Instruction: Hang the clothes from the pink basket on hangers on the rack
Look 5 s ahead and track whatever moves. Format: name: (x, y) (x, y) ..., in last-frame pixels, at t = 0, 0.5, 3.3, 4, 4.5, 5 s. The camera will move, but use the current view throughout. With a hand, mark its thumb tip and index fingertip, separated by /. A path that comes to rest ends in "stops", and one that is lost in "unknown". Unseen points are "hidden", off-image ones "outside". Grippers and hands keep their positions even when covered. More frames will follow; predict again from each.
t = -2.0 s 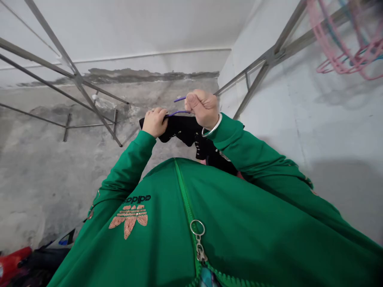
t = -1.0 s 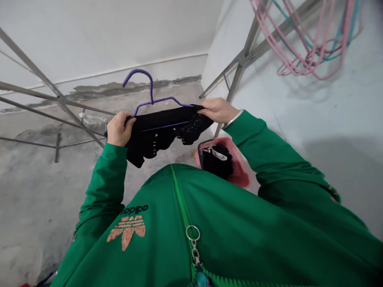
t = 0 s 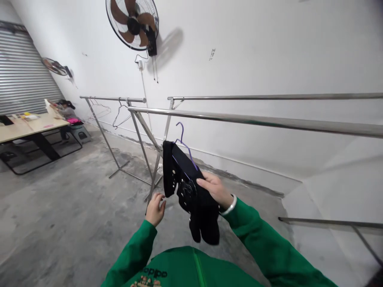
plain black top: (191, 195) (155, 169) (196, 164) stops
purple hanger: (181, 142) (153, 123) hidden (179, 126) stops
black top with white lace collar: hidden hidden outside (250, 242) (253, 247) (302, 271)
left hand: (164, 200)/(166, 199) (144, 219)/(146, 221) (370, 250)/(366, 240) (253, 222)/(248, 203) (206, 208)/(209, 194) unknown
right hand: (196, 180)/(194, 180) (155, 144)/(156, 147) unknown

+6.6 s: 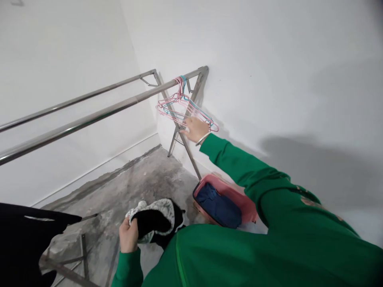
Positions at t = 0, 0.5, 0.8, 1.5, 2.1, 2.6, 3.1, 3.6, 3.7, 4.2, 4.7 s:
black top with white lace collar: (156, 223) (144, 242) (143, 240) (135, 228) (159, 221) (154, 223) (161, 221) (169, 222) (169, 221) (167, 220) (161, 220)
pink hanger: hidden (179, 100) (185, 112) (176, 213) (161, 199) (154, 181) (146, 198) (145, 224) (140, 227) (142, 221) (134, 224)
left hand: (136, 217)/(137, 215) (126, 230)/(127, 229) (119, 230)/(121, 234) (108, 227)/(103, 218) (138, 219)/(139, 214) (137, 218)/(137, 216) (132, 236)/(132, 228) (149, 228)/(150, 227) (146, 231)/(147, 229) (143, 226)/(143, 227) (134, 227)/(134, 228)
right hand: (180, 133)/(183, 125) (192, 114)/(192, 113) (188, 128)/(189, 133) (176, 214)/(169, 215) (160, 199)/(158, 202) (163, 222)/(165, 215) (180, 189)/(178, 172) (179, 187)/(173, 174) (180, 186)/(175, 174) (184, 187)/(177, 184) (180, 193)/(174, 188)

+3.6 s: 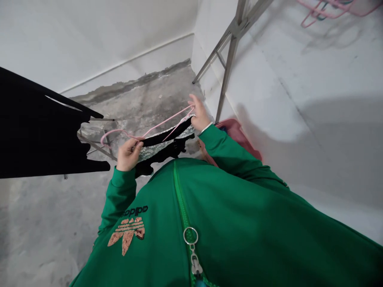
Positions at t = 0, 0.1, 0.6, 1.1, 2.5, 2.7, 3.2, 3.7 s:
black top with white lace collar: (165, 143) (166, 143) (164, 141) (157, 140) (156, 129) (155, 125) (138, 141) (121, 163)
pink hanger: (141, 138) (136, 139) (138, 135) (127, 134) (123, 96) (123, 90) (120, 108) (49, 111)
left hand: (142, 143)/(144, 141) (138, 144)/(140, 143) (137, 139)/(138, 140) (126, 136)/(129, 138) (110, 120)/(109, 118) (98, 113)/(94, 114) (95, 122)/(95, 121) (105, 163)/(102, 156)
right hand: (189, 115)/(188, 96) (191, 114)/(190, 98) (195, 117)/(188, 111) (187, 120)/(182, 113) (190, 88)/(184, 86) (188, 98)/(183, 80) (175, 129)/(179, 128) (119, 137)/(125, 135)

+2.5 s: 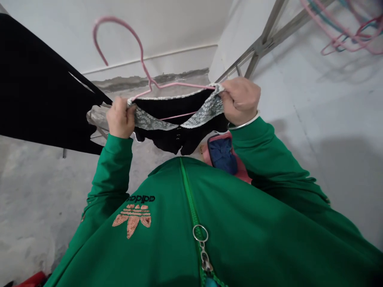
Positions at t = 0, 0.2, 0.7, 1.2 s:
black top with white lace collar: (175, 124) (174, 120) (156, 130) (140, 147)
pink hanger: (153, 86) (155, 81) (148, 97) (88, 84)
left hand: (134, 106)/(132, 104) (127, 97)/(121, 98) (121, 105)/(119, 104) (116, 147)/(115, 140)
right hand: (218, 91)/(211, 89) (213, 101)/(211, 83) (196, 125)/(197, 126) (147, 122)/(150, 122)

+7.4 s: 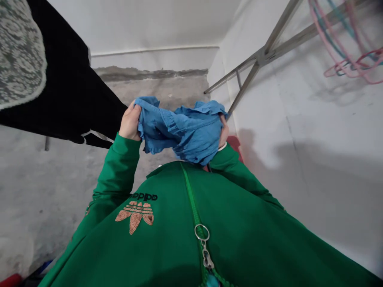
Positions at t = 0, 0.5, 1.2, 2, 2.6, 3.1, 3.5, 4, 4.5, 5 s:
blue ruffled top: (183, 132) (156, 122) (150, 127) (197, 133) (206, 133) (191, 136) (178, 139) (178, 142) (181, 133) (164, 120)
pink hanger: hidden hidden hidden hidden hidden hidden hidden outside (274, 70) (229, 134)
left hand: (140, 96)/(143, 102) (145, 85)/(157, 92) unknown
right hand: (213, 115)/(193, 119) (172, 136)/(174, 118) (186, 119)/(182, 123) (200, 115)/(203, 123) (234, 99)/(224, 108) (221, 100)/(220, 94) outside outside (279, 77)/(279, 75) (237, 139)/(224, 132)

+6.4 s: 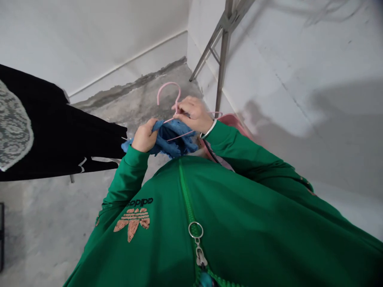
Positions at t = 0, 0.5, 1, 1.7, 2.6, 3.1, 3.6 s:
blue ruffled top: (171, 138) (161, 137) (160, 139) (160, 135) (157, 137) (158, 136) (159, 130)
pink hanger: (177, 116) (165, 103) (141, 126) (133, 119) (132, 117) (133, 109) (138, 96)
left hand: (156, 127)/(160, 123) (149, 121)/(150, 121) (130, 139)/(132, 130) (118, 135)/(121, 127) (111, 135)/(115, 133) (130, 128)/(123, 129) (126, 138)/(125, 142)
right hand: (175, 114)/(177, 114) (175, 132)/(177, 127) (195, 107)/(191, 106) (196, 110)/(192, 109) (179, 109)/(180, 111) (182, 105)/(183, 108) (189, 98)/(190, 102)

